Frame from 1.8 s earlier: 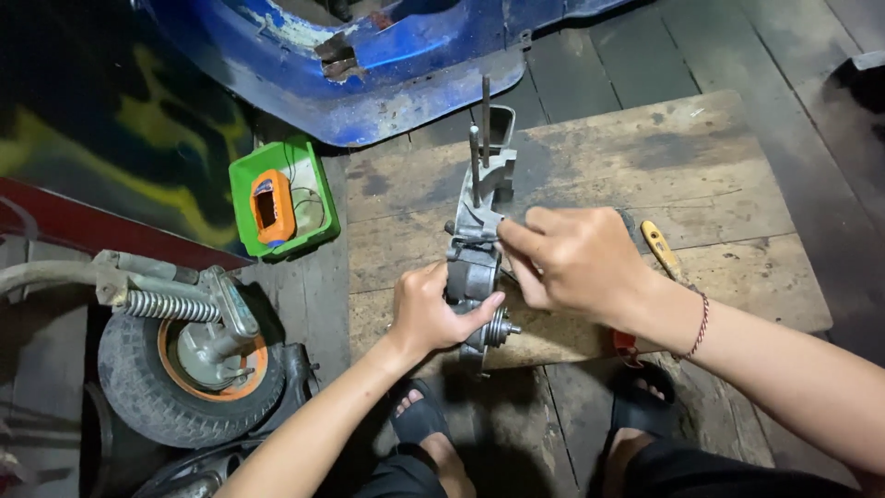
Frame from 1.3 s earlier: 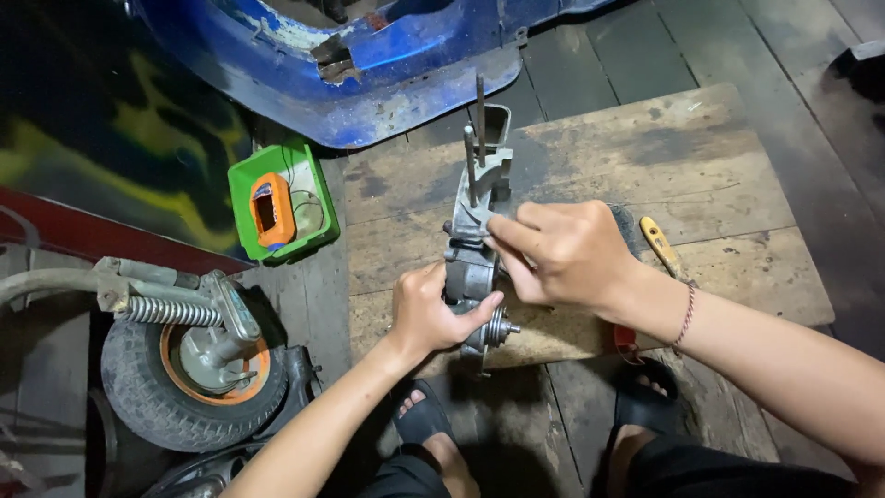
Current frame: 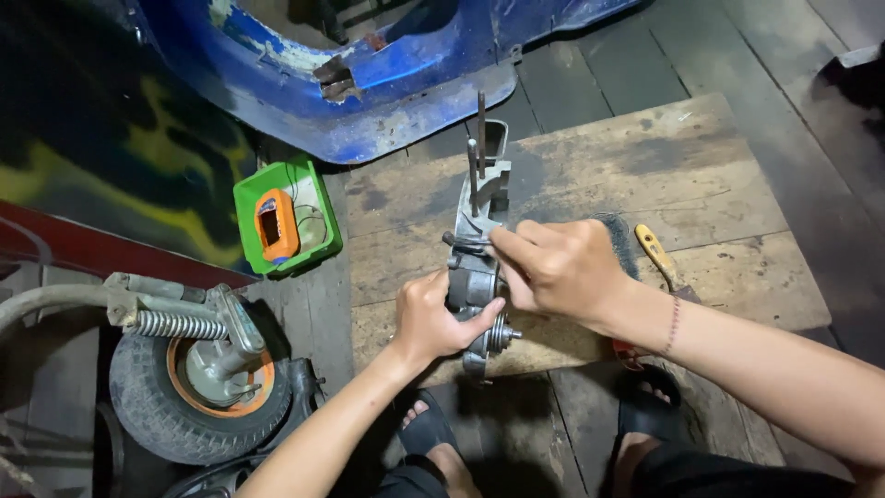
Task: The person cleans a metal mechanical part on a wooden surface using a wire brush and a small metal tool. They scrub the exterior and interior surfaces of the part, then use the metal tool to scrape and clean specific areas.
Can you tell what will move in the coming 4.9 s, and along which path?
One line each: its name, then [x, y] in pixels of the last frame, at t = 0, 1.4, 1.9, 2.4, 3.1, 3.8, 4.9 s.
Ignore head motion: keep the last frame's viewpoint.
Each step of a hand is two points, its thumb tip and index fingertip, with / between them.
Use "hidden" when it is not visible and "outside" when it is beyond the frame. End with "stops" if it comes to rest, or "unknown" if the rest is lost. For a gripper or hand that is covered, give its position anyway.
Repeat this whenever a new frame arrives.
right hand: [509, 254]/[500, 248] [514, 259]/[505, 255] [504, 257]/[493, 245] [509, 257]/[487, 246] [512, 274]/[478, 248] [495, 274]/[486, 266] [522, 287]/[506, 261]

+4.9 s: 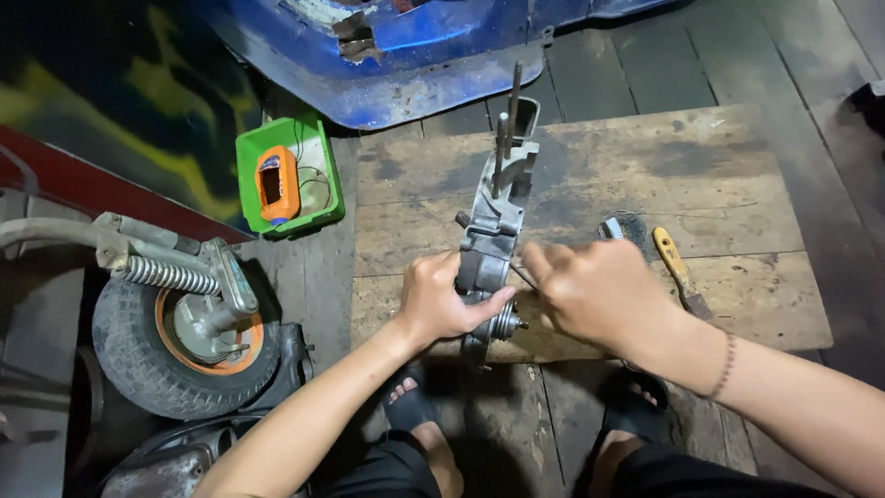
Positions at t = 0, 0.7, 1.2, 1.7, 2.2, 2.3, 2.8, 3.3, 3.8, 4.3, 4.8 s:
small metal scraping tool: hidden [546, 251] [527, 254] [509, 258] [518, 236] [507, 236] [513, 251] [526, 235] [528, 240] stops
right hand: [544, 278]/[530, 250] [591, 281]/[578, 268] [557, 279]/[531, 263] [534, 277]/[523, 264] [529, 251]/[526, 248] [524, 253]/[518, 246] [527, 260]/[516, 257] [536, 245]/[527, 239] [554, 279]/[531, 261] [578, 271]/[565, 268] [577, 264]/[561, 258]

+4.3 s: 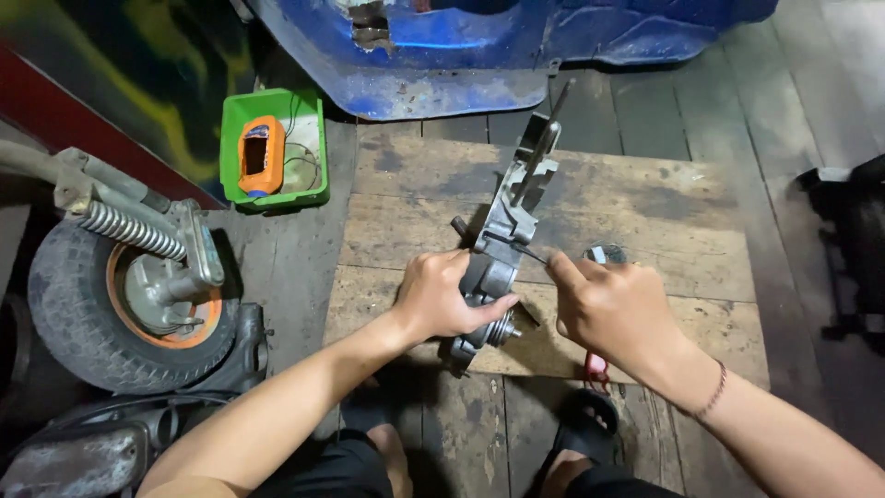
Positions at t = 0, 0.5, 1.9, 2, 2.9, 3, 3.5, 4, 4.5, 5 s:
small metal scraping tool: [535, 256] [537, 253] [538, 260] [532, 277] [536, 277] [524, 267] [537, 270] [539, 261] [541, 266] [534, 275]
right hand: [579, 288]/[566, 284] [577, 281]/[563, 273] [582, 280]/[562, 263] [571, 302]/[558, 283] [578, 302]/[556, 282] [568, 290]/[548, 271] [577, 288]/[561, 285] [582, 286]/[569, 281] [578, 292]/[569, 281] [575, 295]/[557, 277]

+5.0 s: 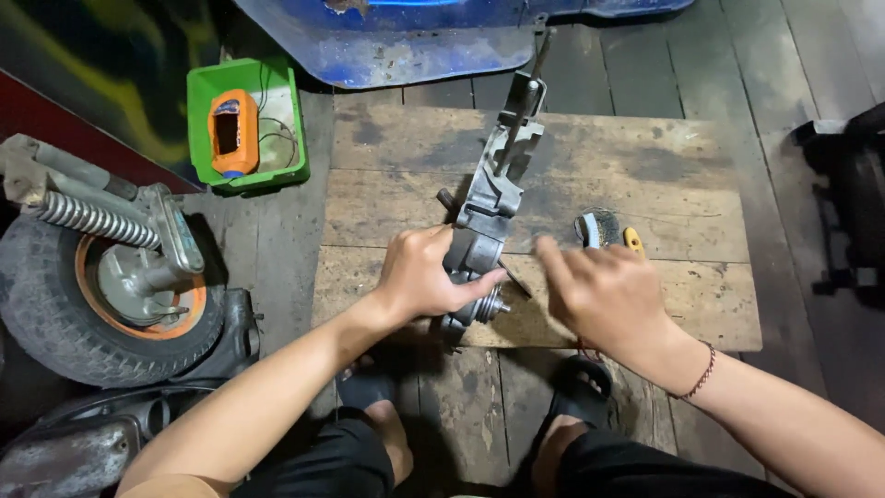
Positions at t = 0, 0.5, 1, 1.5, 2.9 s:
small metal scraping tool: [526, 249] [545, 209] [564, 250] [553, 261] [546, 266]
left hand: [501, 279]/[458, 261] [496, 280]/[458, 264] [506, 276]/[465, 258] [501, 276]/[461, 263] [500, 270]/[478, 249]
right hand: [569, 269]/[549, 251] [556, 226]/[556, 197] [579, 248]/[556, 240] [572, 259]/[549, 255] [541, 260]/[525, 251]

